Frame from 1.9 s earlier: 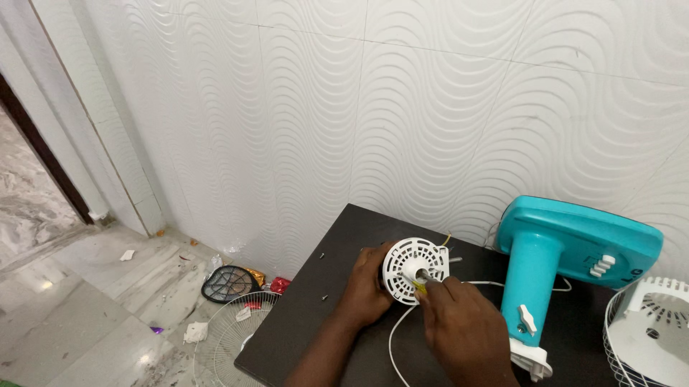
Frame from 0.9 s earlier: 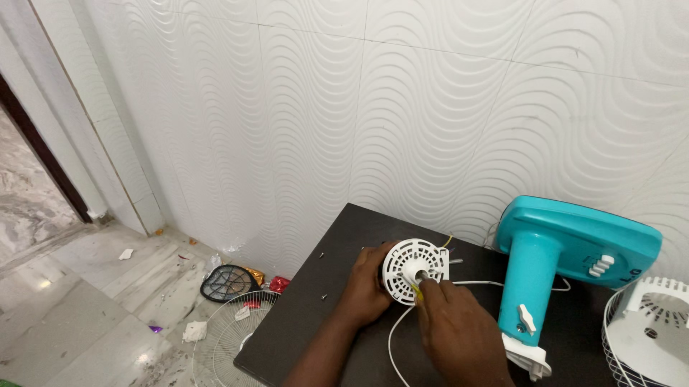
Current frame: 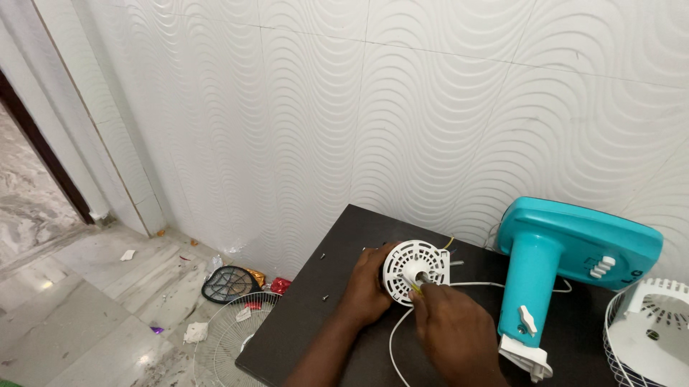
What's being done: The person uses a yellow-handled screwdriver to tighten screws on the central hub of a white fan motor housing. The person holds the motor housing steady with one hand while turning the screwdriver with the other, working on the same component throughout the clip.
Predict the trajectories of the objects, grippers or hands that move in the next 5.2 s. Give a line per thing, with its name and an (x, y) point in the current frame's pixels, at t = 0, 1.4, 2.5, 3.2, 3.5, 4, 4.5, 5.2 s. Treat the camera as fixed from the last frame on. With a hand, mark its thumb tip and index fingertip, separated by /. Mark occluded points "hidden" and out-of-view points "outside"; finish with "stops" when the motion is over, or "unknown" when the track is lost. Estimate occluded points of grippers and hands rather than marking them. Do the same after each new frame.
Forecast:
yellow-handled screwdriver: (416, 288) (484, 275) (487, 283) stops
small metal screw: (325, 298) (325, 298) (325, 298) hidden hidden hidden (419, 292) (420, 285)
left hand: (408, 288)/(397, 243) (405, 286)/(402, 241) (402, 281)/(397, 242) (371, 262)/(369, 235) (341, 279)/(337, 268) (337, 296)/(329, 292) (423, 294)/(413, 286) (426, 291)/(405, 289)
right hand: (411, 294)/(422, 290) (457, 271)/(448, 266) (461, 265)/(443, 265) (470, 263)/(450, 262) stops

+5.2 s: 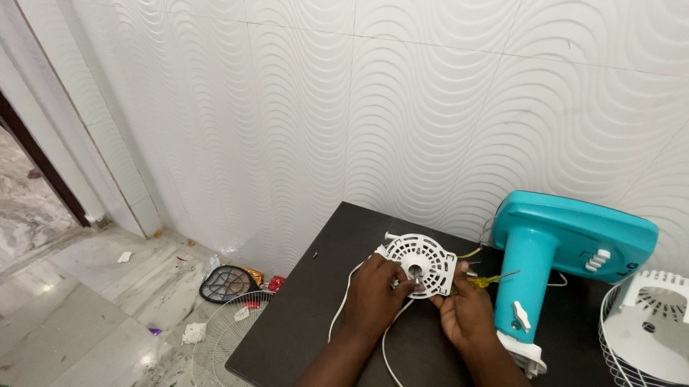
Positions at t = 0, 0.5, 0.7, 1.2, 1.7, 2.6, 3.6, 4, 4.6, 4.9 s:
white fan motor housing: (418, 266) (421, 265) (421, 265) (422, 264) (421, 265) (419, 268) (399, 250) stops
yellow-handled screwdriver: (487, 281) (489, 281) (489, 280) (489, 281) (489, 281) (488, 279) (455, 272) (446, 283) (431, 288) (437, 293)
left hand: (420, 288)/(399, 287) (413, 289)/(415, 279) (416, 292)/(419, 281) (415, 290)/(415, 278) (417, 290)/(414, 280) (411, 261)/(397, 244) (393, 245)/(378, 236) stops
right hand: (464, 262)/(444, 260) (467, 262)/(446, 261) (468, 263)/(447, 262) (468, 263)/(448, 261) (468, 263)/(445, 262) (467, 263)/(445, 264) (454, 273)/(455, 268) (437, 283)/(438, 275) (424, 289)/(430, 277) (422, 282)/(436, 301)

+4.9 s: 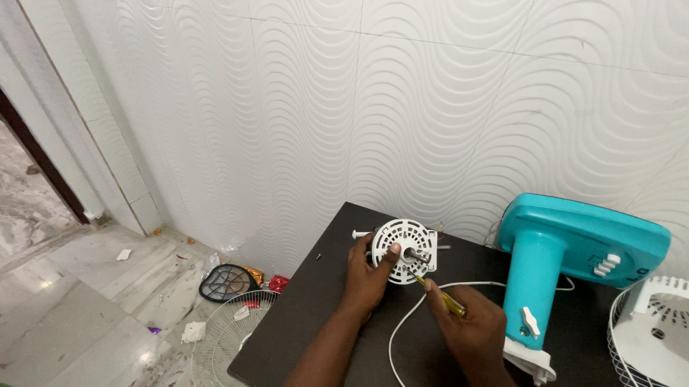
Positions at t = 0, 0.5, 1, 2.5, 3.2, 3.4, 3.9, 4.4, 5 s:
right hand: (426, 285)/(440, 304) (423, 292)/(434, 282) (419, 292)/(431, 285) (425, 292)/(431, 280) (424, 294)/(434, 288) (425, 295)/(433, 287) (426, 285)/(442, 306) (425, 298)/(437, 289) (429, 285)/(442, 298)

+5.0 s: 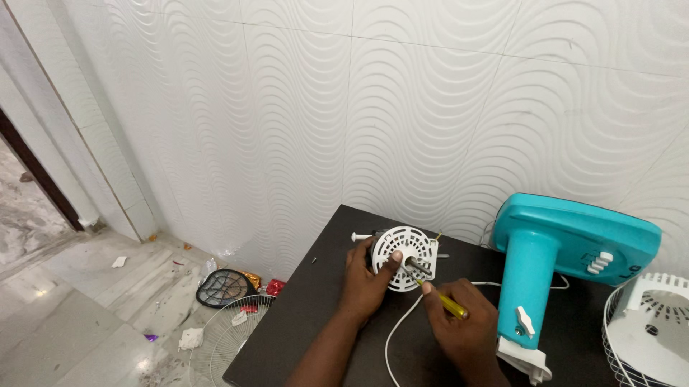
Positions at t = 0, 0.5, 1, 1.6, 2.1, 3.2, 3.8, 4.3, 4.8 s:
right hand: (424, 288)/(438, 300) (422, 300)/(429, 290) (426, 287)/(437, 305) (421, 299)/(433, 293) (427, 286)/(437, 305) (428, 286)/(436, 303) (421, 296)/(427, 284) (419, 285)/(438, 306) (419, 299)/(430, 289)

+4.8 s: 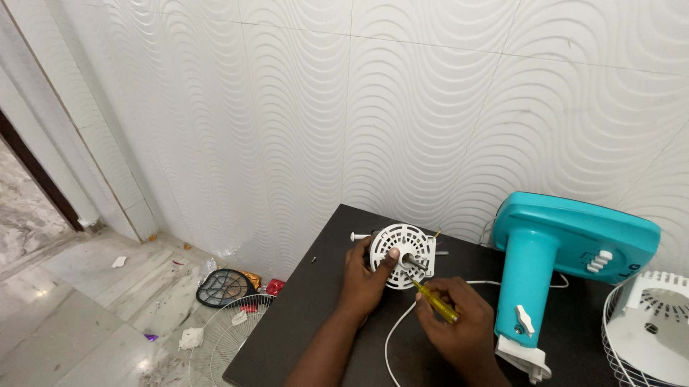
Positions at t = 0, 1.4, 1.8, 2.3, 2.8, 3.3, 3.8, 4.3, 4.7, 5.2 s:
white fan motor housing: (401, 256) (402, 257) (402, 257) (405, 259) (406, 259) (405, 259) (408, 261) (401, 259) (406, 264) (414, 270)
yellow-handled screwdriver: (431, 298) (431, 301) (431, 299) (436, 301) (445, 298) (433, 300) (436, 298) (478, 290) (466, 286) (469, 286)
left hand: (396, 249)/(378, 239) (398, 252)/(377, 240) (398, 252)/(376, 240) (401, 254)/(376, 241) (401, 255)/(375, 242) (401, 255)/(377, 241) (403, 257)/(378, 243) (392, 246)/(382, 238) (392, 249)/(396, 250) (402, 253)/(399, 256)
right hand: (419, 297)/(429, 287) (419, 298)/(431, 293) (420, 296)/(430, 291) (417, 288)/(435, 309) (425, 284)/(437, 308) (418, 295)/(428, 294) (415, 291)/(424, 288) (460, 279)/(453, 289) (453, 268)/(438, 267) (456, 271)/(444, 267)

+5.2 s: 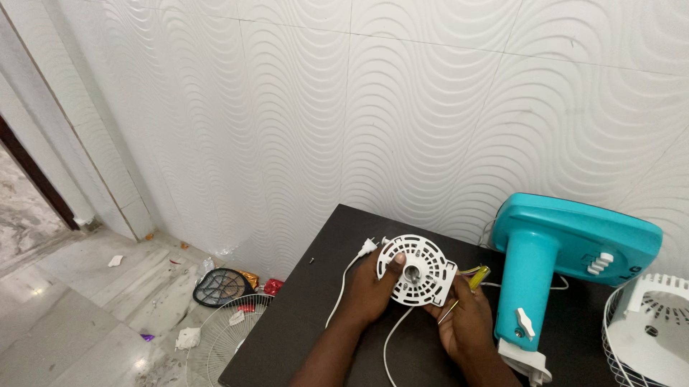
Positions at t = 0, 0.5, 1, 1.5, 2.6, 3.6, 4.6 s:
small metal screw: (311, 260) (314, 260) (317, 260) (406, 277) hidden hidden hidden
left hand: (402, 254)/(399, 256) (327, 238)/(323, 236) (313, 260)/(312, 263) (404, 279)/(402, 273) (427, 291)/(432, 280) (426, 286)/(428, 276) (430, 283)/(410, 259)

